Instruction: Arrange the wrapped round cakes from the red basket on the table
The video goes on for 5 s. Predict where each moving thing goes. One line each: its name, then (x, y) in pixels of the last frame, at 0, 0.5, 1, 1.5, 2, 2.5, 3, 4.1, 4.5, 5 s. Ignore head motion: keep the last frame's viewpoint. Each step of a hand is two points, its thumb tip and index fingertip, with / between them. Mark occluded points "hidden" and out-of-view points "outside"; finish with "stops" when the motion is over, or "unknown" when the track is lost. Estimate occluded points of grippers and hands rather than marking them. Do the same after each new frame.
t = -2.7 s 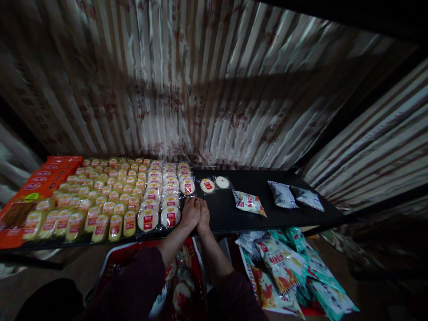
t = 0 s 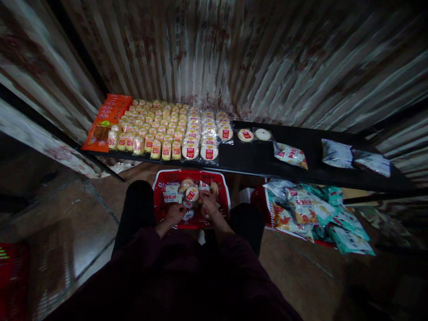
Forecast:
wrapped round white cake with red label: (191, 193) (200, 191) (202, 196) (205, 187) (218, 183) (228, 182) (234, 182) (223, 181) (222, 182) (226, 184)
left hand: (184, 210)/(188, 211) (184, 191)/(187, 190) (201, 187)/(200, 187) (202, 177)/(202, 178) (211, 179)/(211, 179) (223, 186)/(219, 181) (221, 189)/(222, 180) (219, 187)/(218, 184) (217, 187)/(216, 183) (219, 191)/(221, 185)

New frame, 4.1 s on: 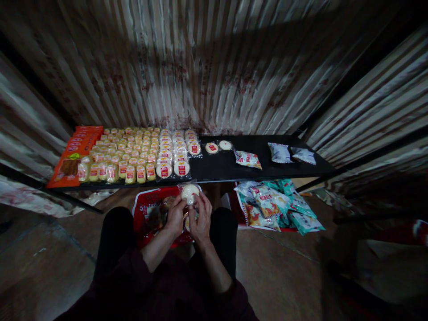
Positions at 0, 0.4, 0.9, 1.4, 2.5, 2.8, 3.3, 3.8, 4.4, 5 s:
wrapped round white cake with red label: (190, 193) (189, 194) (194, 196) (197, 196) (203, 169) (203, 163) (202, 155) (197, 153) stops
left hand: (189, 199)/(189, 196) (187, 199)/(187, 196) (190, 203)/(192, 197) (193, 204)/(196, 197) (196, 178)/(201, 170) (199, 175)/(201, 165) (206, 169)/(204, 159) (204, 161)/(204, 156) (204, 161)/(202, 155) (203, 161)/(199, 156)
right hand: (191, 208)/(194, 195) (195, 205)/(197, 192) (192, 206)/(196, 193) (202, 200)/(197, 196) (208, 173)/(208, 169) (208, 166)/(209, 162) (207, 158)/(207, 156) (202, 156)/(202, 152) stops

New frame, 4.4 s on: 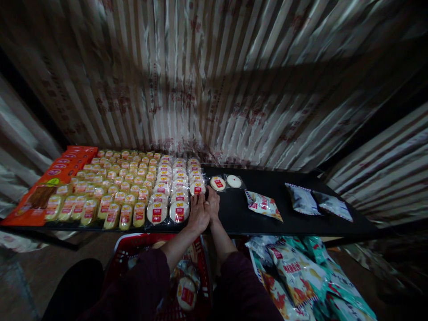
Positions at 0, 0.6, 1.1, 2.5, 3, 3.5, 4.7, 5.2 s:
wrapped round pale cake: (159, 245) (159, 245) (159, 245) (159, 245) (159, 245) (161, 253) (151, 252) (160, 262)
left hand: (207, 203)/(204, 193) (206, 203)/(200, 194) (208, 203)/(203, 194) (186, 268)/(190, 261) (151, 264)/(152, 245) (155, 264)/(156, 251) (150, 252)/(148, 238) (154, 266)/(157, 252)
right hand: (204, 196)/(205, 187) (202, 195)/(204, 185) (204, 196)/(207, 186) (184, 264)/(178, 253) (163, 290)/(158, 277) unknown

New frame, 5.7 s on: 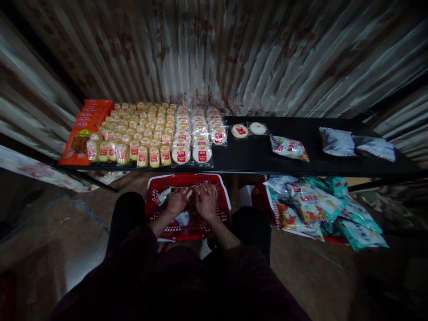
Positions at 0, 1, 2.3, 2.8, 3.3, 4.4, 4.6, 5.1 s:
wrapped round white cake with red label: hidden hidden hidden (193, 205) (197, 193) (204, 193) (207, 192) (213, 191)
wrapped round pale cake: (190, 193) (201, 195) (204, 200) (201, 206) stops
left hand: (183, 196)/(187, 190) (177, 200)/(179, 192) (198, 217)/(201, 217) (192, 196)/(191, 199) (192, 188)/(189, 190) (200, 190)/(198, 191) (202, 191)/(200, 192) (208, 191)/(205, 191)
right hand: (199, 196)/(196, 188) (210, 189)/(208, 185) (212, 185)/(213, 184) (201, 202)/(200, 203) (205, 189)/(204, 187) (212, 191)/(211, 189) (213, 194)/(213, 189) (220, 194)/(218, 187)

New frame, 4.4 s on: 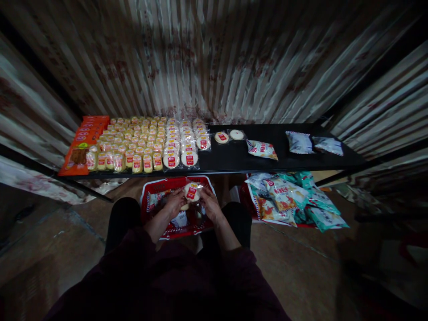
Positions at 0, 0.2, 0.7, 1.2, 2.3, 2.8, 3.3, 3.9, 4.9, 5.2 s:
wrapped round white cake with red label: (193, 192) (195, 191) (200, 189) (202, 183) (194, 189) (200, 191) (200, 189) (209, 188) (213, 170) (213, 163)
left hand: (189, 190)/(187, 191) (191, 190)/(190, 191) (195, 189)/(193, 190) (195, 190)/(195, 188) (195, 193)/(193, 187) (201, 193)/(199, 190) (203, 194)/(202, 191) (203, 200)/(207, 189) (205, 183)/(209, 172) (208, 178)/(210, 166)
right hand: (199, 189)/(199, 188) (200, 191)/(200, 188) (205, 190)/(204, 185) (205, 191)/(205, 185) (208, 190)/(205, 185) (210, 190)/(209, 185) (208, 192)/(207, 189) unknown

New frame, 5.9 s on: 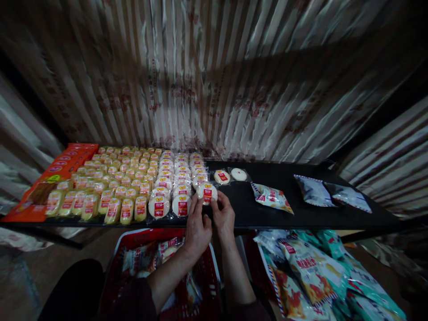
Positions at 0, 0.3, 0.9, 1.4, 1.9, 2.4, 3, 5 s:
left hand: (205, 218)/(205, 198) (208, 215)/(205, 194) (207, 217)/(205, 197) (206, 218)/(207, 199) (206, 220)/(209, 200) (207, 221)/(208, 202) (205, 224)/(209, 204) (174, 281)/(177, 262)
right hand: (214, 197)/(215, 192) (213, 195)/(215, 190) (211, 197)/(211, 191) (210, 198)/(212, 191) (211, 198)/(210, 194) (211, 199)/(210, 195) (212, 201)/(211, 196) (182, 259)/(187, 246)

